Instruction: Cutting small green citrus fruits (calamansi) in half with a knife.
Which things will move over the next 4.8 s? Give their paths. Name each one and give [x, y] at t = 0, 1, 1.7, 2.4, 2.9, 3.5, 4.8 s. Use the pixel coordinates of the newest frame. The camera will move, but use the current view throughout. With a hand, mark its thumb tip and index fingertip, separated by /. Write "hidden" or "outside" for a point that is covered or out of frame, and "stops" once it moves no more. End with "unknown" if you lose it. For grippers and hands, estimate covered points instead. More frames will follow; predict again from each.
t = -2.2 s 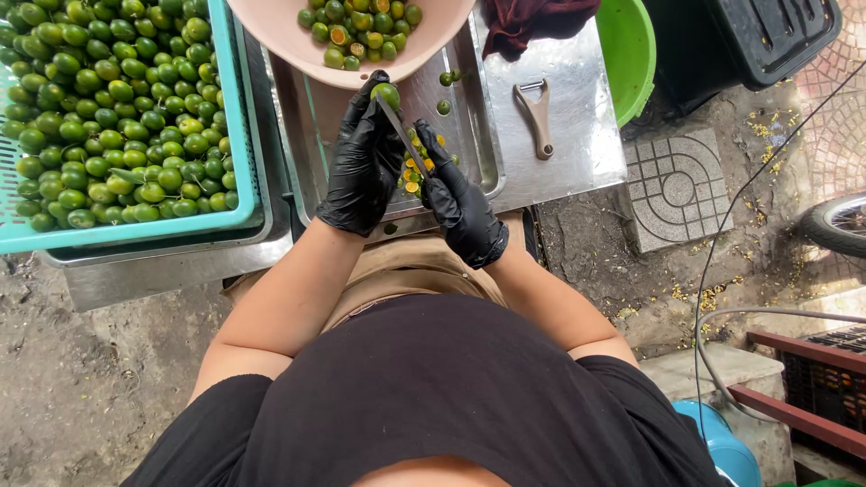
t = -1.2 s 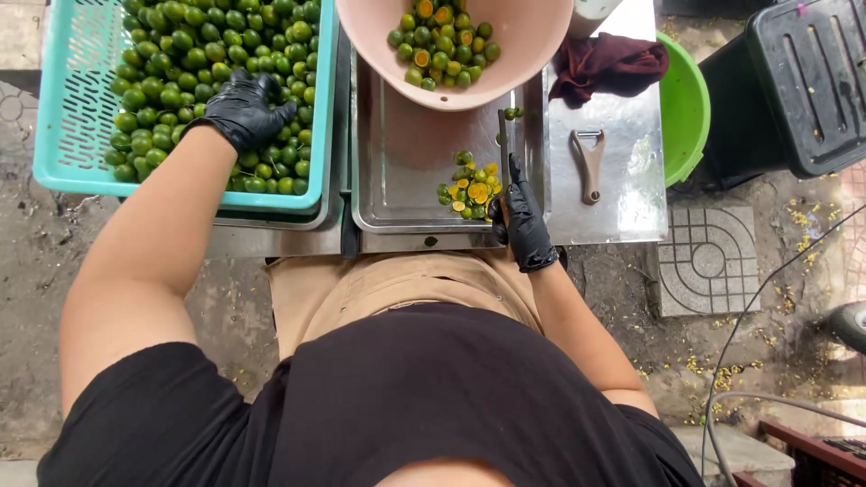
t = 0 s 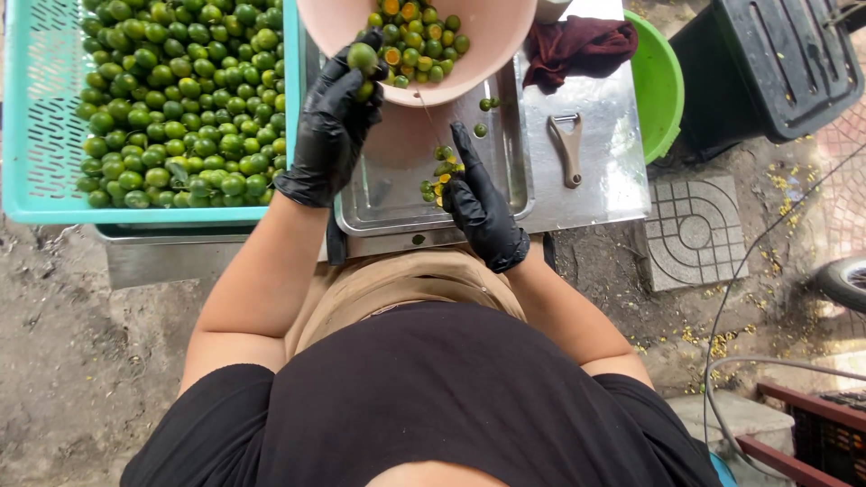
small kitchen knife: [438, 143] [469, 113] [458, 128] [440, 76] [470, 141] [467, 149] [455, 149]
small green calamansi: [361, 57] [423, 66] hidden hidden hidden hidden hidden
small green calamansi: [363, 91] [400, 88] [419, 77] [438, 103] hidden hidden hidden
left hand: [358, 76]/[372, 41] [424, 80]/[419, 51] [413, 94]/[407, 50] [431, 115]/[434, 84] unknown
right hand: [452, 186]/[457, 132] [466, 153]/[477, 88] [469, 170]/[481, 118] [451, 127]/[460, 68] [474, 171]/[483, 131] [471, 181]/[479, 144] [465, 186]/[477, 134]

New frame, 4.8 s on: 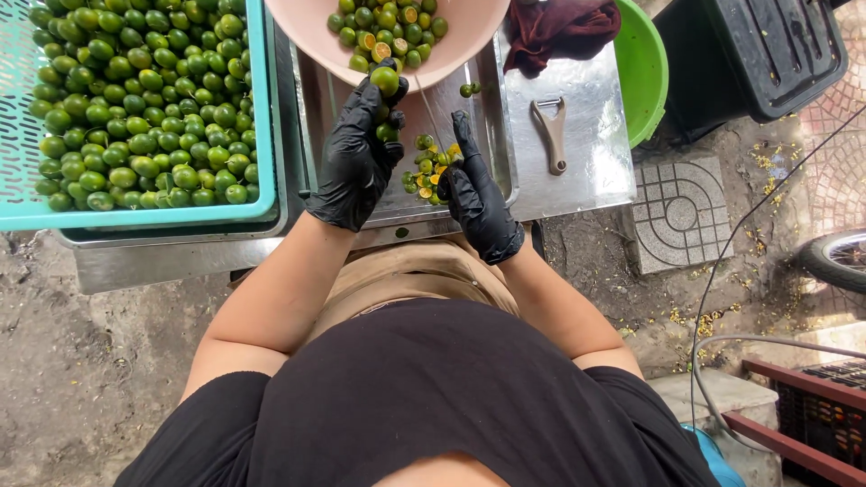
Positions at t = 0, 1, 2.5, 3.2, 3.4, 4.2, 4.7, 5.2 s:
small kitchen knife: [437, 138] [445, 114] [458, 96] [414, 162] [416, 142] [421, 155] [430, 101] [468, 164]
small green calamansi: [384, 81] [383, 42] hidden hidden hidden hidden hidden hidden
small green calamansi: [386, 133] hidden hidden [343, 67] [364, 80] [400, 111] [430, 134] hidden
left hand: [373, 88]/[390, 70] [373, 51]/[376, 24] [378, 27]/outside [331, 65]/[336, 33] [354, 87]/[356, 59] [395, 124]/[391, 90] [420, 143]/[419, 116] [210, 46]/[182, 2]
right hand: [449, 176]/[460, 122] [447, 150]/[451, 101] [464, 138]/[465, 97] [425, 197]/[425, 149] [429, 188]/[429, 139] [436, 188]/[443, 132] [441, 149]/[443, 99] [476, 189]/[470, 160]

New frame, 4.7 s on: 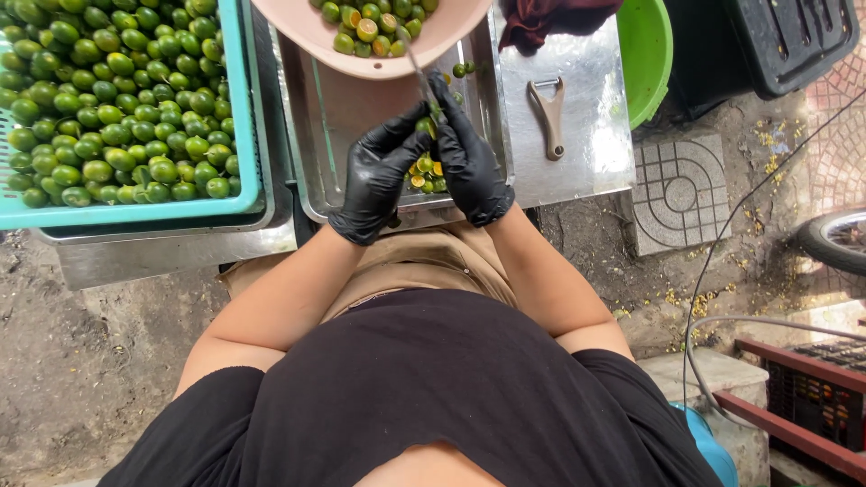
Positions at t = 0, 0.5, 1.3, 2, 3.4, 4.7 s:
small kitchen knife: [428, 92] [467, 157] [454, 155] [458, 146] [440, 109] [440, 84]
left hand: [417, 136]/[416, 108] [195, 35]/outside [242, 115]/[227, 84] [349, 57]/[358, 25] [354, 15]/[394, 3] [372, 9]/outside
right hand: [439, 142]/[441, 90] [476, 183]/[469, 152] [465, 184]/[463, 152] [465, 165]/[465, 118] [452, 154]/[451, 101] [447, 125]/[456, 69]

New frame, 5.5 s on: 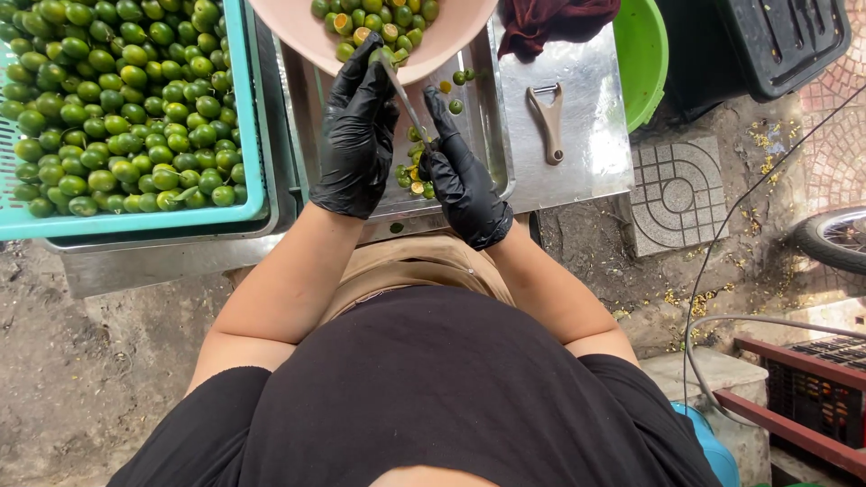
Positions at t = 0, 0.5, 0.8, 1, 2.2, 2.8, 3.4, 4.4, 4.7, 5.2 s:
small kitchen knife: [413, 114] [453, 46] [461, 134] [456, 150] [447, 176] [425, 133] [461, 168] [464, 157] [423, 136] [428, 97]
small green calamansi: [380, 58] [411, 76] hidden hidden hidden hidden hidden hidden hidden hidden
small green calamansi: hidden hidden hidden hidden [394, 108] [416, 119] hidden hidden hidden hidden
small green calamansi: hidden hidden hidden hidden hidden [388, 135] [350, 17] [390, 87] [405, 93] [421, 118]
small green calamansi: hidden hidden hidden hidden hidden hidden hidden [384, 130] [397, 140] [376, 75]
left hand: [377, 73]/[376, 37] [412, 87]/[406, 53] unknown
right hand: [428, 157]/[436, 99] [455, 103]/[456, 62] [471, 171]/[485, 124] [469, 179]/[492, 137] [464, 202]/[477, 125] [442, 171]/[439, 114] [459, 178]/[486, 130] [457, 170]/[467, 159] [435, 176]/[445, 106] [433, 135]/[437, 81]

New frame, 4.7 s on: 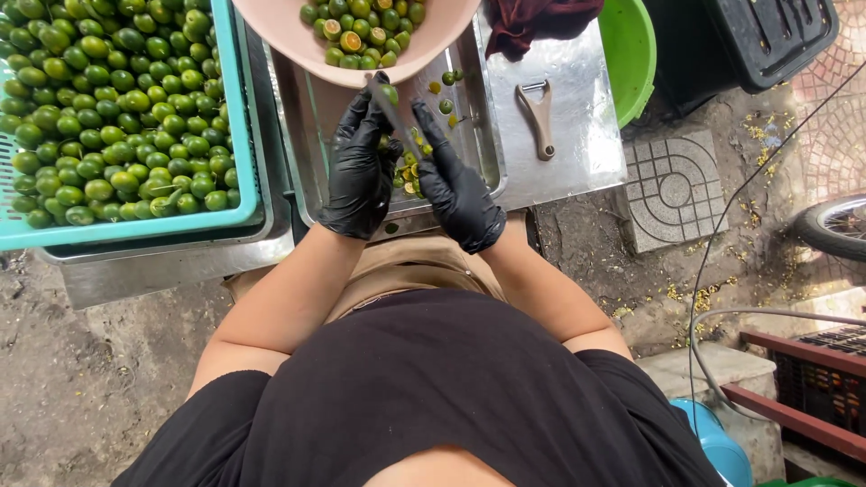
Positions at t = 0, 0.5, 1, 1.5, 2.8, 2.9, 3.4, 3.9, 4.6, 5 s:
small kitchen knife: [405, 135] [409, 97] [433, 119] [420, 117] [447, 137] [449, 130] [431, 134] [436, 141] [395, 135] [431, 102]
small green calamansi: [387, 95] [404, 119] hidden hidden hidden hidden hidden hidden hidden hidden
small green calamansi: [382, 141] [359, 79] [337, 19] [383, 71] hidden hidden hidden hidden hidden hidden
small green calamansi: hidden hidden hidden hidden hidden hidden hidden [175, 51] [373, 92] [388, 111]
left hand: [378, 108]/[381, 84] [400, 127]/[402, 106] [342, 15]/outside [380, 79]/[377, 42] unknown
right hand: [418, 173]/[426, 105] [415, 134]/[417, 82] [441, 154]/[440, 112] [431, 157]/[444, 100] [455, 158]/[442, 140] [457, 155]/[442, 149] [444, 158]/[436, 149] [448, 167]/[438, 141] [415, 171]/[413, 113] [433, 129]/[431, 85]

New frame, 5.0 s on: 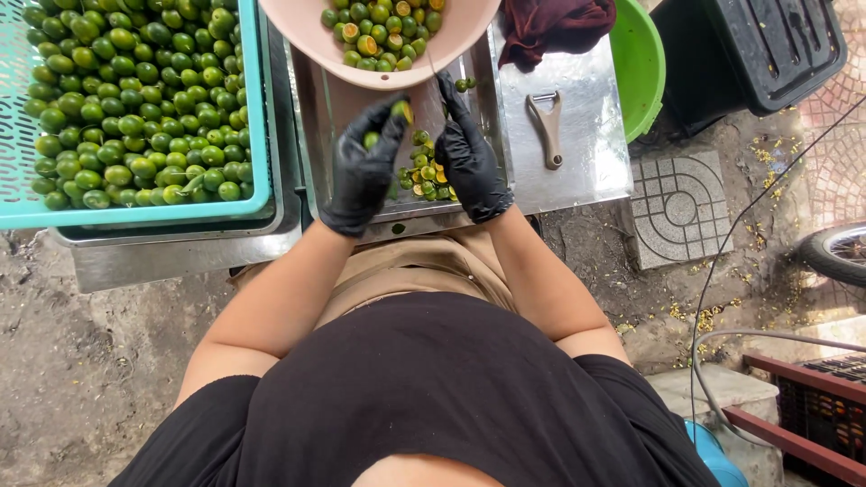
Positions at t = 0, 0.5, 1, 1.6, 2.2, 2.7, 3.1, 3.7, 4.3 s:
small kitchen knife: [442, 106] [439, 131] [436, 124] [425, 132] [438, 88] [434, 125] [428, 122] [438, 103] [436, 141]
small green calamansi: [371, 139] [358, 39] [396, 80] [412, 88] [404, 85] hidden hidden hidden hidden
small green calamansi: hidden [367, 68] hidden hidden hidden [369, 48] [388, 69] [428, 115] hidden
left hand: [398, 117]/[398, 94] [342, 11]/[363, 22] [390, 87]/[392, 58] [399, 98]/[405, 68] [405, 96]/[400, 62] [364, 48]/[369, 18] [387, 83]/[384, 51] [418, 118]/[415, 90] [244, 134]/[223, 119]
right hand: [443, 132]/[444, 89] [452, 163]/[448, 124] [450, 167]/[453, 114] [437, 170]/[452, 112] [448, 129]/[449, 87] [445, 164]/[455, 114] [441, 164]/[458, 104] [440, 118]/[441, 71] [446, 164]/[443, 130]

